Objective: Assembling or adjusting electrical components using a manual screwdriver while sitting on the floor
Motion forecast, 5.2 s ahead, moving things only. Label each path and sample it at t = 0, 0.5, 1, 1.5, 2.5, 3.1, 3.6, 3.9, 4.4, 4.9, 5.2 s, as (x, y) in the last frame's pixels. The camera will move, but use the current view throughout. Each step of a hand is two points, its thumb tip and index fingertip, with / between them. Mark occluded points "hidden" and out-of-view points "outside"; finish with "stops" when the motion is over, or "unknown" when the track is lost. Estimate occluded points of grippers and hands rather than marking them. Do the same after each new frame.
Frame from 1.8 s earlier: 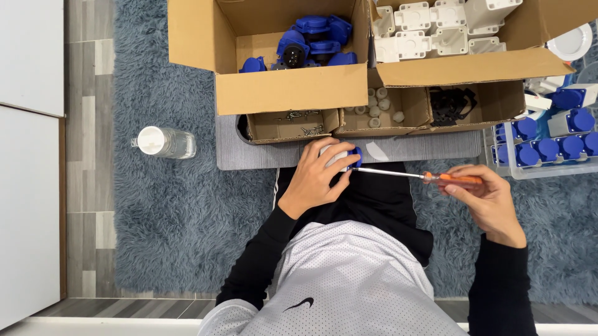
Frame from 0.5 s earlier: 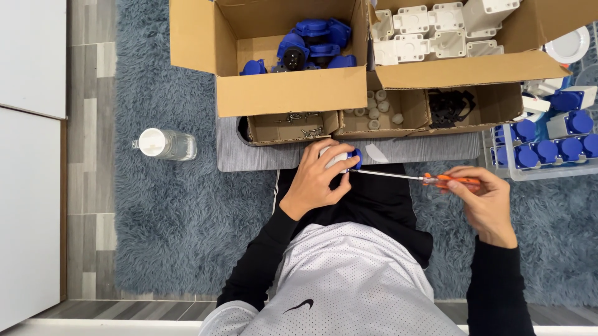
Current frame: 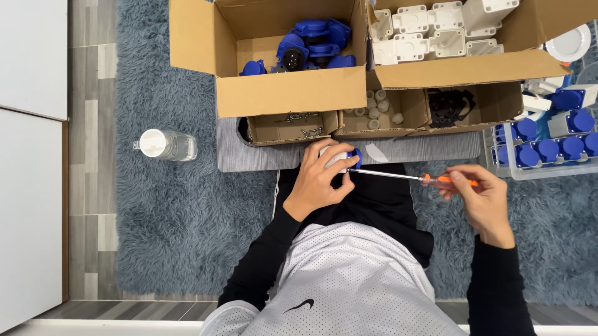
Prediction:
orange-handled screwdriver: (421, 178) (421, 179) (422, 178) (423, 180) (432, 176) (433, 166) (434, 171) (434, 180) (434, 177) (429, 177) (429, 178)
left hand: (346, 173)/(356, 159) (346, 174)/(356, 160) (347, 172)/(356, 161) (348, 173)/(356, 161) (339, 159)/(340, 156) (323, 160)/(315, 154) (355, 172)/(346, 141) (356, 169)/(352, 152) (358, 172)/(355, 157) (358, 173)/(361, 159) (358, 172)/(362, 159)
right hand: (452, 176)/(448, 169) (450, 178)/(443, 167) (451, 191)/(455, 178) (450, 186)/(450, 176) (464, 191)/(470, 180) (474, 180)/(470, 167) (484, 173)/(477, 168) (486, 177)/(478, 175) (483, 180)/(477, 176) (476, 175)/(471, 173) (475, 174)/(469, 172)

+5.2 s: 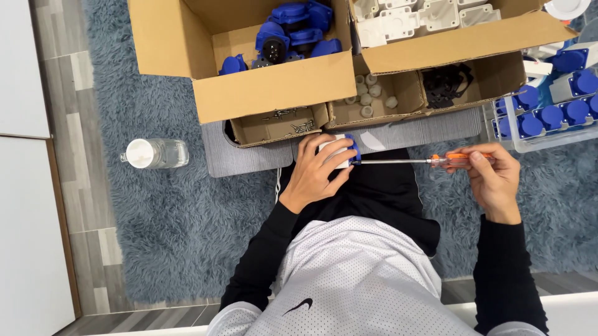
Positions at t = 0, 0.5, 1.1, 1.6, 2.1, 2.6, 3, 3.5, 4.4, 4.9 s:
right hand: (475, 154)/(469, 152) (473, 154)/(465, 152) (455, 170)/(457, 157) (455, 157)/(448, 157) (453, 162)/(442, 153) (449, 171)/(453, 157) (446, 160)/(444, 151) (458, 150)/(443, 151) (451, 173)/(455, 161) (449, 175)/(451, 163)

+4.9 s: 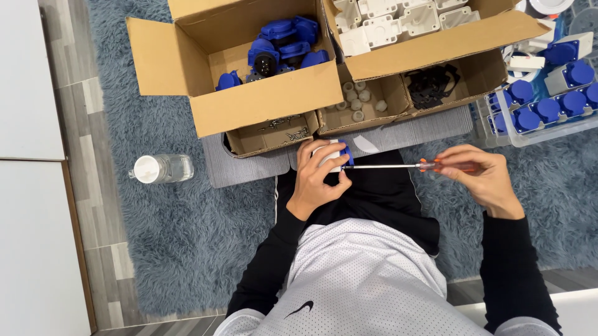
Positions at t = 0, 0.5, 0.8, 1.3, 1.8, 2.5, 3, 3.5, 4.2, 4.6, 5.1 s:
orange-handled screwdriver: (417, 166) (420, 166) (425, 166) (434, 154) (422, 140) (414, 131) stops
blue socket with flip lid: (347, 156) (347, 156) (347, 156) (344, 159) (342, 159) (344, 159) (347, 158) (365, 165) (343, 202) (338, 204) (288, 198)
black rubber gasket: hidden hidden hidden hidden hidden hidden hidden (366, 163) (340, 202) (342, 207) (437, 96)
left hand: (342, 170)/(347, 159) (345, 169)/(349, 158) (348, 169)/(347, 159) (321, 156)/(324, 154) (273, 139)/(267, 145) (338, 176)/(332, 158) (339, 173)/(335, 159) (339, 176)/(332, 167) (327, 194)/(344, 186) (329, 204)/(335, 185) (270, 208)/(284, 178)
right hand: (444, 174)/(445, 162) (446, 179)/(455, 179) (454, 180)/(464, 181) (460, 168)/(468, 157) (447, 150)/(450, 135) (424, 145)/(429, 138) (348, 172)/(346, 149) (361, 183)/(376, 141) (349, 231)/(347, 190) (356, 199)/(350, 200) (474, 91)/(476, 81)

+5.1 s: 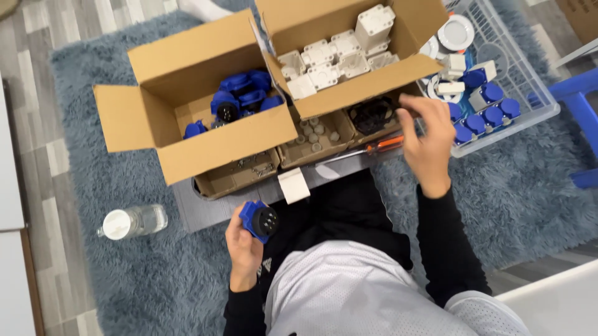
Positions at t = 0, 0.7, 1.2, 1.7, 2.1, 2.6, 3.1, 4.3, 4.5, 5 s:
orange-handled screwdriver: (365, 149) (366, 152) (377, 165) (348, 193) (332, 203) (343, 191) (339, 215) (333, 200) stops
blue socket with flip lid: (260, 221) (259, 220) (258, 220) (251, 205) (260, 206) (271, 202) (271, 204) (259, 205) (262, 204) (266, 203)
left hand: (244, 233)/(255, 204) (266, 238)/(251, 206) (289, 229)/(266, 195) (279, 211)/(249, 185) (288, 201)/(264, 185) (297, 198)/(279, 184) (291, 197)/(287, 196) (279, 194)/(267, 187) (283, 196)/(269, 187) (285, 196)/(275, 188)
right hand: (399, 106)/(399, 99) (349, 164)/(346, 157) (374, 162)/(358, 161) (333, 193)/(323, 186) (320, 204)/(309, 203) (331, 187)/(315, 195) (327, 209)/(311, 207) (318, 201)/(301, 194) (317, 198)/(300, 192) (315, 201)/(296, 197)

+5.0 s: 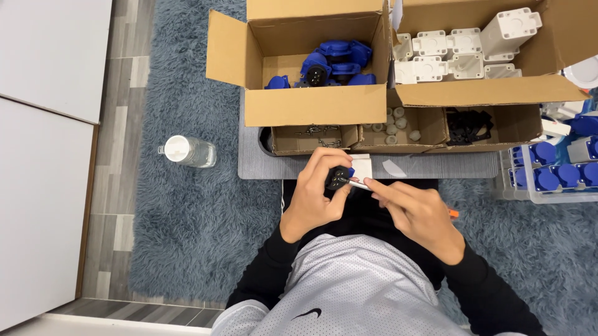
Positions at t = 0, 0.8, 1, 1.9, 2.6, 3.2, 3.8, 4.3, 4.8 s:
orange-handled screwdriver: (402, 197) (398, 194) (400, 193) (404, 191) (390, 196) (379, 196) (411, 178) (411, 170) (392, 208)
blue socket with flip lid: (339, 176) (332, 172) (333, 172) (324, 166) (341, 171) (349, 183) (354, 185) (357, 186) (357, 191)
left hand: (355, 177)/(352, 166) (352, 170)/(340, 158) (355, 172)/(343, 159) (344, 172)/(331, 151) (330, 166)/(349, 155) (330, 164)/(358, 157) (336, 164)/(360, 172) (340, 164)/(364, 178) (341, 176)/(365, 173)
right hand: (380, 194)/(364, 182) (376, 188)/(362, 179) (377, 187)/(364, 178) (382, 188)/(374, 181) (363, 194)/(371, 166) (344, 191)/(354, 164) (397, 186)/(379, 175) (408, 171)/(389, 176) (353, 207)/(372, 176)

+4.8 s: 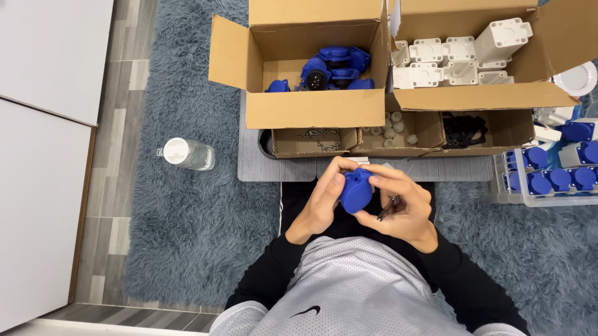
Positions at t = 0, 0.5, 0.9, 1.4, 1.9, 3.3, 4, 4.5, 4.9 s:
orange-handled screwdriver: (391, 207) (388, 205) (406, 210) (408, 211) (408, 206) (422, 220) (417, 216) (408, 219) (366, 220)
blue socket with flip lid: (356, 190) (359, 187) (359, 187) (362, 187) (367, 185) (371, 197) (368, 188) (338, 147) (290, 72)
left hand: (341, 175)/(364, 173) (349, 180)/(366, 165) (374, 208)/(370, 166) (371, 220)/(362, 161) (371, 203)/(366, 171) (376, 215)/(376, 186) (368, 206)/(369, 184) (336, 164)/(345, 149) (284, 77)/(287, 54)
right hand: (352, 207)/(371, 176) (357, 197)/(373, 176) (384, 198)/(378, 163) (380, 189)/(377, 177) (385, 186)/(381, 165) (389, 201)/(387, 182) (389, 196)/(388, 173) (380, 211)/(381, 180) (352, 224)/(352, 212)

